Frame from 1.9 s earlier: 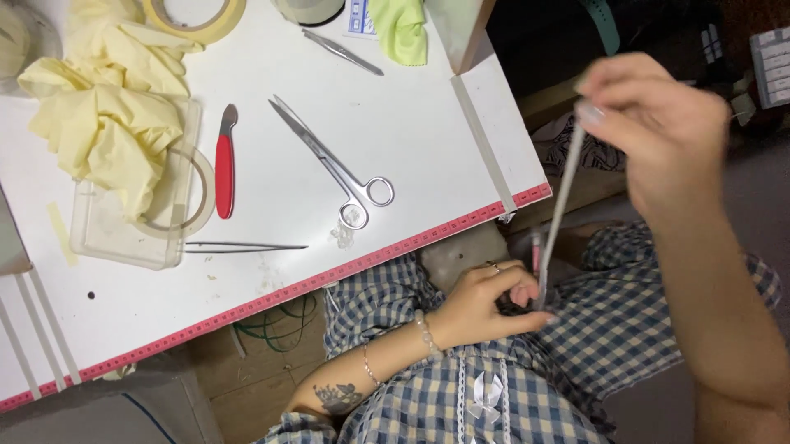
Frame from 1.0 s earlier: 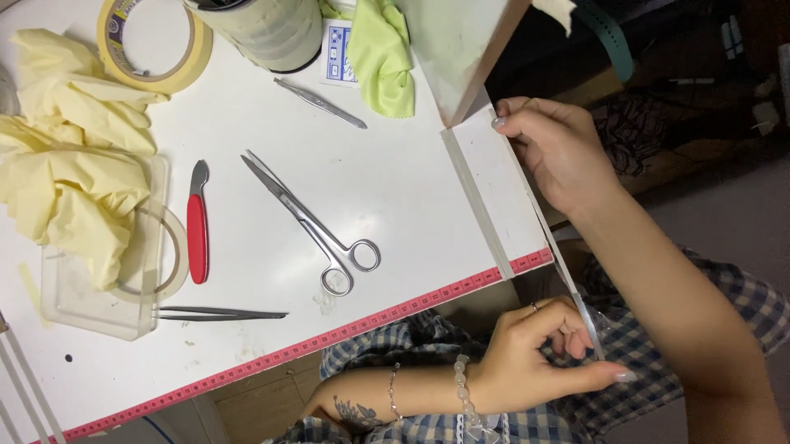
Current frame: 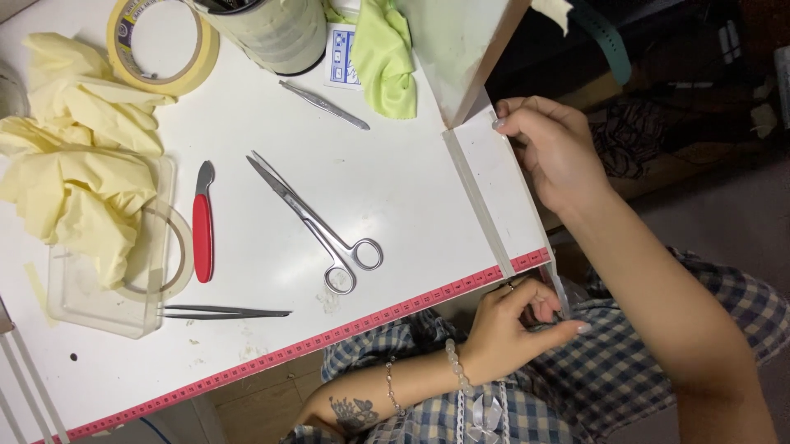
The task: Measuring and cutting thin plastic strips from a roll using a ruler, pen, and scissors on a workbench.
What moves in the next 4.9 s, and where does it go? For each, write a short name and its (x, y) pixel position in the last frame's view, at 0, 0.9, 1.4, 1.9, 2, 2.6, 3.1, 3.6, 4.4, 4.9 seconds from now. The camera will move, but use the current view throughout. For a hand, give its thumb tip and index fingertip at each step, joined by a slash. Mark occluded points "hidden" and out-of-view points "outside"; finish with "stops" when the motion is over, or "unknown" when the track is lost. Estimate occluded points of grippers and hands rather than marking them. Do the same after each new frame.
roll of thin tape in clear wrap: (558, 291) (556, 294) (560, 308) (573, 300) (576, 305) (572, 304) (548, 289) (568, 299) (597, 338) (618, 339)
left hand: (578, 327)/(557, 312) (578, 336)/(555, 320) (588, 359)/(562, 347) (606, 357)/(581, 344) (595, 346)/(579, 341) (576, 333)/(561, 332) (589, 346)/(569, 329) (586, 356)/(577, 334) (594, 380)/(586, 362) (589, 380)/(581, 361)
right hand: (501, 128)/(515, 132) (505, 118)/(539, 113) (545, 95)/(552, 115) (587, 319)/(588, 295) (576, 323)/(591, 291) (567, 282)/(570, 278) (560, 280)/(545, 253) (570, 261)/(552, 262) (577, 266)/(567, 262) (590, 258)/(572, 263)

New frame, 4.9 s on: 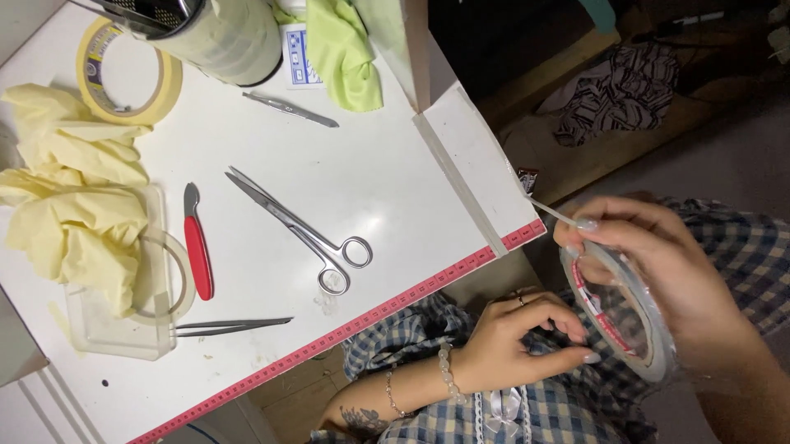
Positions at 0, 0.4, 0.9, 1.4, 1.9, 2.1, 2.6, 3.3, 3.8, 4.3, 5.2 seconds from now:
roll of thin tape in clear wrap: (617, 308) (614, 325) (595, 323) (587, 325) (587, 331) (577, 328) (571, 318) stops
left hand: (593, 353)/(583, 335) (594, 354)/(583, 337) (590, 355)/(577, 337) (584, 355)/(572, 342) (505, 311)/(505, 301) (461, 267)/(486, 238) (470, 167)/(508, 141) (477, 157)/(505, 141) (481, 167)/(504, 144) (498, 175)/(522, 164) (487, 170)/(521, 157)
right hand: (579, 227)/(562, 234) (572, 250)/(560, 265) (565, 254)/(552, 259) (567, 255)/(558, 268) (569, 259)/(555, 261) (561, 261)/(549, 266) (556, 255)/(541, 254) (556, 257)/(543, 262) stops

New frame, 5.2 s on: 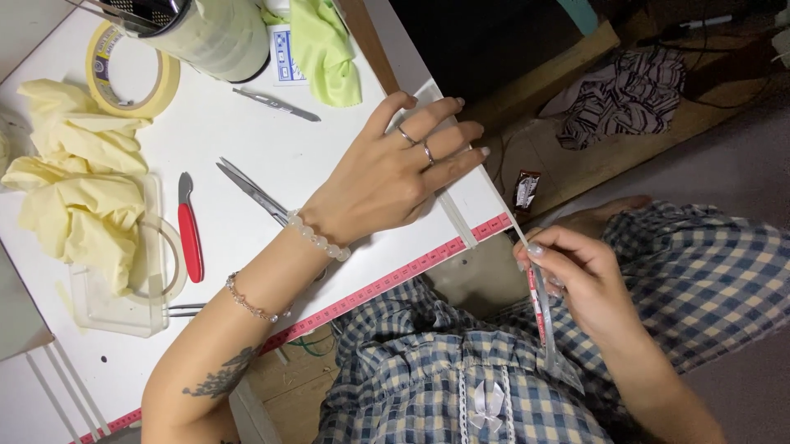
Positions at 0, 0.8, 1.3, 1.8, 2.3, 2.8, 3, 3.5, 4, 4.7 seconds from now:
roll of thin tape in clear wrap: (541, 311) (539, 313) (539, 314) (539, 295) (539, 287) (538, 303) (539, 302) (535, 305) (541, 308) (533, 300)
left hand: (455, 160)/(485, 147) (448, 144)/(467, 129) (445, 120)/(454, 129) (464, 107)/(478, 104) (470, 113)/(483, 102) (479, 75)/(499, 68) (465, 57)/(471, 56) (444, 129)/(449, 131) (424, 146)/(452, 126) (374, 170)/(433, 110)
right hand: (531, 251)/(517, 255) (528, 251)/(515, 254) (529, 251)/(514, 255) (531, 241)/(518, 240) (533, 234)/(517, 237) (528, 244)/(514, 248) (529, 243)/(515, 248) (523, 247)/(511, 252) (527, 242)/(517, 252) (524, 238)/(514, 243)

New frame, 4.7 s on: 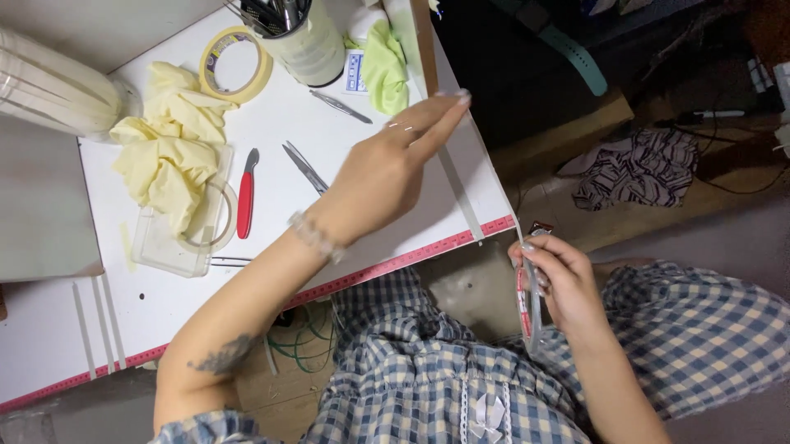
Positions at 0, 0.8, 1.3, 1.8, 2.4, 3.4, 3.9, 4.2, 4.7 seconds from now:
roll of thin tape in clear wrap: (528, 303) (531, 306) (573, 291) (673, 255) (662, 270) (626, 320) (645, 325) (616, 326) (604, 331)
left hand: (412, 157)/(466, 112) (513, 259)/(522, 231) (515, 289)/(533, 269) (528, 297)/(549, 292) (525, 224)/(549, 211) (529, 239)/(544, 229) (527, 238)/(542, 224) (522, 251)/(534, 240) (529, 244)/(536, 242)
right hand: (526, 247)/(518, 251) (532, 255)/(520, 255) (552, 230)/(534, 233) (599, 208)/(595, 222) (592, 230)/(574, 267) (584, 272)/(592, 304) (592, 293)/(593, 319) (568, 286)/(565, 306) (560, 293)/(557, 310)

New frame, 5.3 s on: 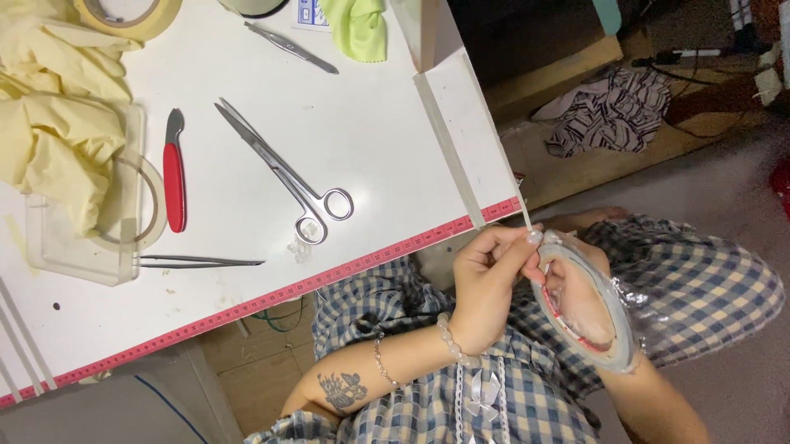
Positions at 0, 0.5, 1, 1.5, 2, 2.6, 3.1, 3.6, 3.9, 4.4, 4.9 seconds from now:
roll of thin tape in clear wrap: (583, 301) (563, 304) (549, 298) (545, 282) (543, 285) (546, 291) (554, 299) (555, 299) (549, 292) (569, 311) (537, 276)
left hand: (536, 232)/(541, 230) (534, 243)/(535, 230) (518, 228)/(495, 159) (546, 247)/(511, 115) (542, 281)/(513, 149) (536, 331)/(526, 216) (535, 243)/(500, 120) (524, 191)/(492, 57) (529, 266)/(507, 151) (517, 263)/(531, 239) (532, 229)/(540, 209)
right hand: (550, 244)/(538, 262) (540, 243)/(524, 266) (539, 236)/(516, 262) (543, 230)/(519, 251) (533, 238)/(516, 250) (548, 237)/(523, 259) (550, 239)/(521, 263) (548, 240)/(520, 262) (544, 234)/(518, 255) (544, 241)/(525, 261) (539, 222)/(530, 233)

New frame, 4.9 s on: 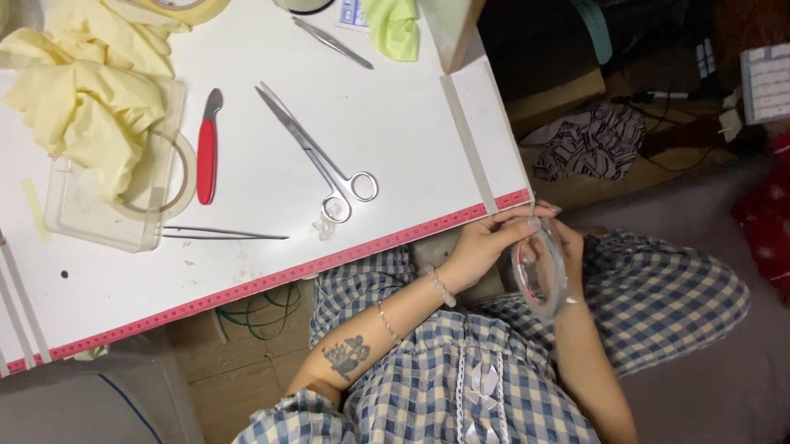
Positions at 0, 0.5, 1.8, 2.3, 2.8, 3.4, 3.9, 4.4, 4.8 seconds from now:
roll of thin tape in clear wrap: (538, 265) (537, 253) hidden (557, 274) (573, 278) (583, 269) (586, 276) (593, 369) (574, 400)
steel scissors: (316, 154) (316, 154) (420, 223) hidden hidden (596, 196) (593, 210) (554, 289) (332, 212)
left hand: (539, 217)/(545, 201) (537, 218)/(551, 214) (449, 236)/(456, 234) (541, 237)/(534, 236) (543, 240)/(537, 244) (549, 240)/(548, 243) (551, 249)/(545, 246) (580, 351)/(573, 343) (571, 378)/(564, 373)
right hand: (539, 218)/(530, 228) (363, 278)/(355, 233) (458, 263)/(440, 241) unknown

